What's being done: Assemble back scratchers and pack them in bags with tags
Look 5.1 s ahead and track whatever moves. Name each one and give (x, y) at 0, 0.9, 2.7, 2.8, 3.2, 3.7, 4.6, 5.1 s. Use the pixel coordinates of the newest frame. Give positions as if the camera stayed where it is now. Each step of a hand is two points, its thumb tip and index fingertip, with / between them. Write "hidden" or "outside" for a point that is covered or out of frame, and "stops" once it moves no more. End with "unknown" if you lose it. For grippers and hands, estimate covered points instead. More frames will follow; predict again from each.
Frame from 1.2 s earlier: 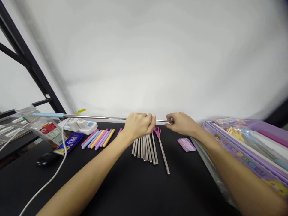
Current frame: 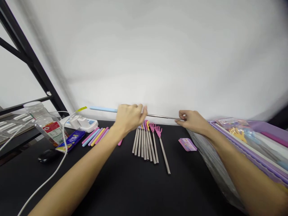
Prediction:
blue telescopic back scratcher: (142, 114) (158, 118) (162, 135) (165, 133) (158, 128) (158, 130) (149, 130) (143, 133)
clear plastic bag: hidden hidden (213, 155) (214, 147) (188, 144) (188, 145) (190, 148) (185, 133)
left hand: (146, 108)/(139, 114) (145, 111)/(139, 121) (171, 138)/(167, 139) (173, 135)/(168, 139) (167, 130)/(163, 136) (166, 131)/(162, 136) (156, 134)/(154, 136) (151, 137)/(150, 137)
right hand: (176, 121)/(183, 120) (169, 121)/(175, 122) (215, 137)/(217, 136) (208, 128)/(211, 130) (188, 133)/(192, 134) (184, 141)/(194, 140) (185, 145)/(185, 144) (177, 130)/(179, 132)

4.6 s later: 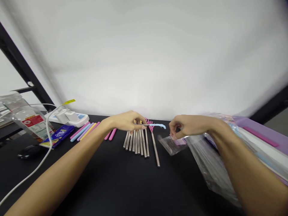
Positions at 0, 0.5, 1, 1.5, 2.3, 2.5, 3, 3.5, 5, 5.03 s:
blue telescopic back scratcher: (140, 125) (135, 128) (141, 126) (147, 127) (159, 128) (162, 127) (167, 128) stops
clear plastic bag: (179, 142) (176, 128) (176, 128) (175, 130) (174, 130) (174, 130) (173, 130) (172, 131) (168, 126) (169, 127)
left hand: (147, 128)/(145, 131) (142, 131)/(142, 132) (146, 129)/(146, 128) (149, 131)/(152, 123) (150, 131)/(152, 121) (150, 130)/(153, 125) (150, 127)/(153, 121) (150, 130)/(149, 128) (146, 121)/(145, 120) (145, 121)/(146, 120)
right hand: (175, 139)/(175, 139) (168, 124)/(170, 127) (164, 126)/(168, 128) (159, 127)/(159, 128) (157, 131)/(155, 129) (158, 130)/(156, 128) (155, 131)/(153, 129) (154, 133)/(155, 133) (169, 130)/(171, 132) (169, 129)/(172, 131)

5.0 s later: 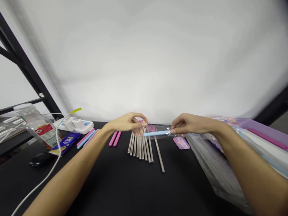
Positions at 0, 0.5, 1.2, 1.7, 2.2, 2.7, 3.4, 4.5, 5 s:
blue telescopic back scratcher: (171, 132) (172, 130) (172, 131) (156, 149) (143, 138) (155, 148) (161, 166) (159, 170) (158, 173)
clear plastic bag: (171, 131) (171, 130) (170, 131) (151, 151) (142, 140) (153, 155) (161, 169) (159, 171) (158, 173)
pink and purple paper tag: (181, 143) (181, 143) (181, 143) (181, 143) (181, 143) (181, 143) (181, 143) (180, 142) (177, 139)
left hand: (148, 126)/(149, 125) (145, 137)/(150, 126) (151, 139)/(149, 137) (155, 150)/(154, 150) (149, 144)/(143, 144) (161, 148)/(157, 149) (153, 132)/(154, 126) (157, 138)/(159, 128) (154, 143)/(160, 121)
right hand: (172, 134)/(175, 136) (175, 135)/(177, 136) (167, 133)/(170, 134) (161, 149)/(162, 148) (162, 113)/(165, 106) (158, 120)/(160, 122) (153, 139)/(155, 138) (190, 150)/(180, 137) (187, 146)/(176, 134)

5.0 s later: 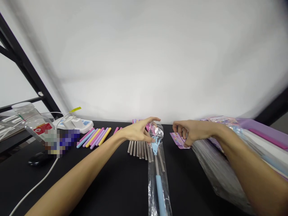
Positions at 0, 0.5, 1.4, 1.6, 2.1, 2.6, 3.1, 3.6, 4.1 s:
pink and purple paper tag: (177, 139) (162, 126) (159, 122) (160, 124) (159, 126) (158, 129) (157, 130) (157, 130) (155, 125)
left hand: (155, 142)/(161, 121) (155, 144)/(160, 120) (154, 144)/(157, 115) (155, 143)/(160, 115) (157, 145)/(159, 113) (156, 143)/(158, 112) (156, 144)/(159, 111) (156, 143)/(158, 112) (156, 137)/(155, 109)
right hand: (188, 146)/(176, 133) (166, 131)/(163, 121) (161, 123)/(163, 122) (160, 124)/(163, 124) (160, 125)/(163, 125) (159, 125)/(159, 123) (155, 127)/(159, 125) (156, 126)/(157, 125) (157, 125)/(161, 119)

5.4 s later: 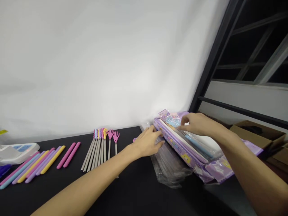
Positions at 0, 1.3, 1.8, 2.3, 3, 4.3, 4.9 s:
blue telescopic back scratcher: (189, 136) (128, 139) stops
clear plastic bag: (191, 137) (126, 138) stops
pink and purple paper tag: (164, 114) (156, 117) stops
metal scratcher rod with pink claw: (116, 153) (119, 152) (110, 142) (105, 134) (105, 119) (103, 135) (106, 136)
pink handle grip: (72, 154) (72, 154) (71, 157) (70, 159) (73, 155) hidden (79, 141)
left hand: (165, 143)/(164, 137) (77, 148)/(82, 144) (78, 145)/(81, 140) (82, 150)/(87, 140) (92, 148)/(95, 147) unknown
right hand: (179, 129)/(182, 128) (120, 147)/(118, 142) (109, 140)/(115, 140) (104, 130)/(110, 131) (107, 114)/(112, 114) (109, 137)/(116, 142) (112, 138)/(118, 141)

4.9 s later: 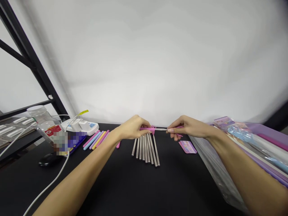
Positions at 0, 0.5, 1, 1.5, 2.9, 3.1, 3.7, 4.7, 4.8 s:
metal scratcher rod with pink claw: (165, 130) (162, 133) (156, 129) (156, 123) (133, 117) (145, 120) (157, 124) (151, 125) (151, 126)
pink handle grip: (144, 129) (143, 132) (128, 124) (125, 121) (80, 106) (97, 112) (130, 122) (128, 124) (127, 124)
left hand: (154, 132)/(151, 135) (158, 134)/(155, 134) (140, 128)/(139, 126) (141, 125)/(139, 126) (143, 120)/(141, 120) (142, 120)/(140, 120) (144, 125)/(140, 125) (149, 126)/(148, 126) (148, 127)/(147, 127)
right hand: (169, 134)/(169, 137) (163, 135)/(165, 141) (171, 136)/(173, 138) (166, 127)/(183, 128) (163, 129)/(177, 129) (168, 127)/(181, 127) (167, 126)/(177, 128) (156, 129)/(166, 132) (157, 129)/(167, 132)

